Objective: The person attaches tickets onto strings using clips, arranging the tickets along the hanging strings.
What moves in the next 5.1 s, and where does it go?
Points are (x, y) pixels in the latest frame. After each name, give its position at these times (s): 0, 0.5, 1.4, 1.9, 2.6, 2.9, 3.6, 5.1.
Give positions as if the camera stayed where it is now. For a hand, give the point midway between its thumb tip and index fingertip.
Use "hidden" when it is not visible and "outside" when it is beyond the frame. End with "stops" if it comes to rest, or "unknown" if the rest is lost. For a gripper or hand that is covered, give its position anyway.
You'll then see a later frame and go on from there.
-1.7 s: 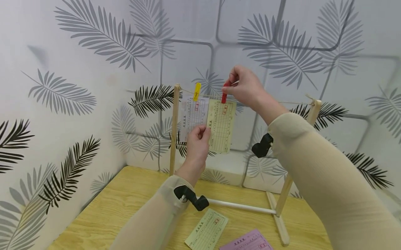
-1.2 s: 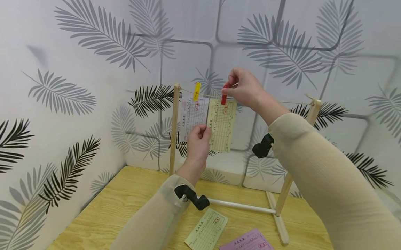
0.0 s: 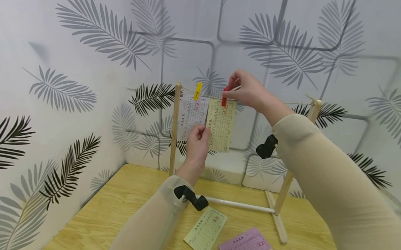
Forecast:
left hand: (210, 129) (207, 129) (206, 150) (206, 163) (204, 177) (204, 184) (205, 205) (207, 214)
right hand: (226, 93) (229, 92) (246, 121) (252, 148) (259, 179) (262, 190) (264, 211) (285, 238)

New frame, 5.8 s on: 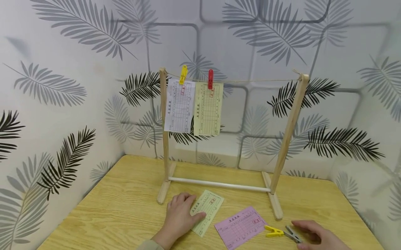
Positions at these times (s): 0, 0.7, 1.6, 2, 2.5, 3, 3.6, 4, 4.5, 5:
pale yellow ticket: (205, 212) (205, 212) (205, 211) (203, 208) (202, 208) stops
right hand: (289, 221) (291, 228) (290, 226) (288, 227) (291, 225) (296, 228) (290, 220) (288, 224) (290, 226) (296, 229)

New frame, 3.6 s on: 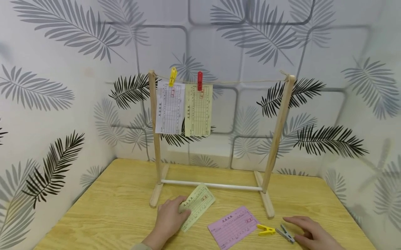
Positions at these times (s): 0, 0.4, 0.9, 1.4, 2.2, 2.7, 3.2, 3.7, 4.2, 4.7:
pale yellow ticket: (196, 206) (196, 206) (197, 205) (196, 206) (196, 206) (196, 206) (196, 206) (196, 206) (200, 200) (200, 190)
grey clothespin: (286, 234) (286, 235) (287, 237) (288, 234) (289, 232) (290, 234) (289, 234) (291, 231) (291, 214) (289, 201)
left hand: (192, 199) (191, 198) (191, 198) (191, 196) (191, 196) (190, 196) (190, 195) (191, 195) (194, 190) (194, 182)
right hand: (282, 217) (280, 222) (282, 224) (287, 226) (283, 222) (287, 222) (286, 226) (287, 221) (288, 206) (287, 193)

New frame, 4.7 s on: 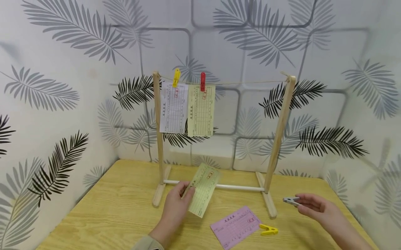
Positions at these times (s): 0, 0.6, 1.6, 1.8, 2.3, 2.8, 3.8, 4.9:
pale yellow ticket: (203, 190) (205, 182) (218, 136) (220, 131) (224, 122) (228, 116) (230, 115) (230, 113)
grey clothespin: (291, 201) (287, 182) (277, 131) (274, 118) (268, 87) (257, 71) (235, 73) (231, 79)
left hand: (197, 182) (200, 174) (209, 136) (210, 132) (215, 124) (217, 119) (222, 118) (220, 116)
right hand: (290, 194) (285, 176) (275, 126) (273, 114) (266, 86) (255, 70) (232, 70) (229, 76)

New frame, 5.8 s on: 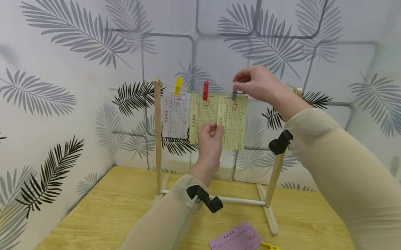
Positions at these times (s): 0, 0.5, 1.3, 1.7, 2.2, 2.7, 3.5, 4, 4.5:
left hand: (222, 126) (223, 126) (222, 126) (220, 127) (217, 129) (214, 135) (215, 159) (215, 176) (220, 197)
right hand: (232, 87) (233, 88) (234, 88) (239, 88) (246, 92) (256, 110) (266, 154) (267, 186) (272, 217)

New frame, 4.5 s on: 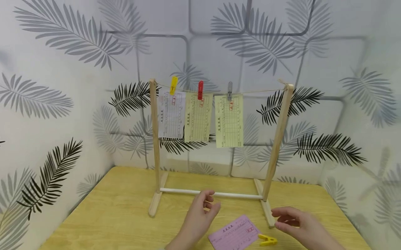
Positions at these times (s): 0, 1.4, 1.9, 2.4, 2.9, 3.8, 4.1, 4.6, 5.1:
pink ticket: (234, 234) (236, 236) (237, 237) (236, 238) (237, 237) (235, 235) (234, 234) (233, 232) (228, 227)
left hand: (218, 192) (225, 219) (226, 220) (227, 220) (227, 224) (223, 227) (223, 223) (222, 223) (218, 217)
right hand: (268, 210) (270, 228) (270, 228) (266, 224) (262, 232) (264, 232) stops

